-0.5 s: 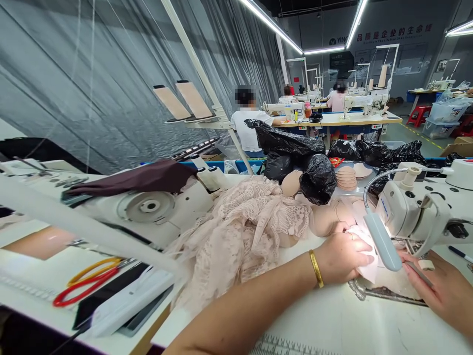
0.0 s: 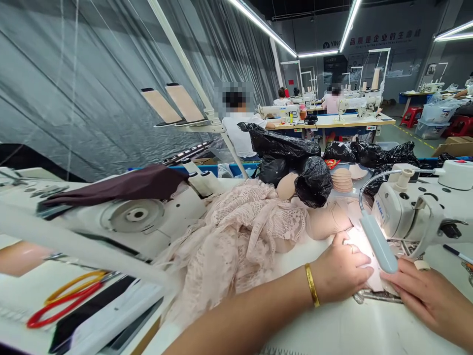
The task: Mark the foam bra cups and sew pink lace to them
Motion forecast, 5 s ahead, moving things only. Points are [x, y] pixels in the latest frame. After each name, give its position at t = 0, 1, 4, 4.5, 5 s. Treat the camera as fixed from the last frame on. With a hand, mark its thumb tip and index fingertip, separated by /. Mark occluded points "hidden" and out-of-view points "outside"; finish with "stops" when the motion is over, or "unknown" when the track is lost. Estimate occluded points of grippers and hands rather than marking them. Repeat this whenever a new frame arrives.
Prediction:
foam bra cup with pink lace: [367, 256] [354, 227] hidden [280, 229] [280, 229]
pink lace piece: hidden hidden [257, 304] [290, 264] [347, 316]
metal thread snips: [432, 272] [468, 268] hidden hidden outside
left hand: [369, 282]/[360, 275] [364, 249]/[365, 244] [255, 247]/[243, 249] [288, 318]/[276, 326] [332, 301]/[328, 301]
right hand: [399, 286]/[383, 282] [394, 272]/[376, 263] unknown

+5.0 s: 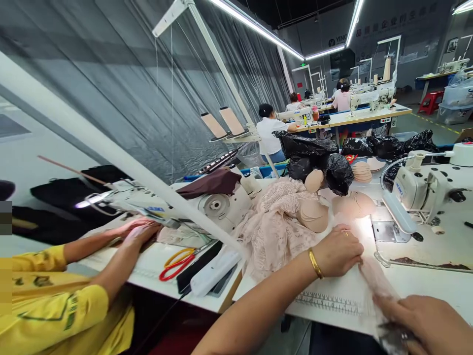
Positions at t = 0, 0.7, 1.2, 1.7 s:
pink lace piece: [373, 273] [373, 254] [351, 251] [381, 249]
metal thread snips: [395, 335] [374, 265] [422, 281] outside
left hand: [360, 262]/[357, 262] [377, 276]/[372, 235] [322, 236]/[329, 218] [379, 262]/[377, 265]
right hand: [400, 308]/[382, 287] [397, 277]/[376, 265] [415, 290]/[408, 276] unknown

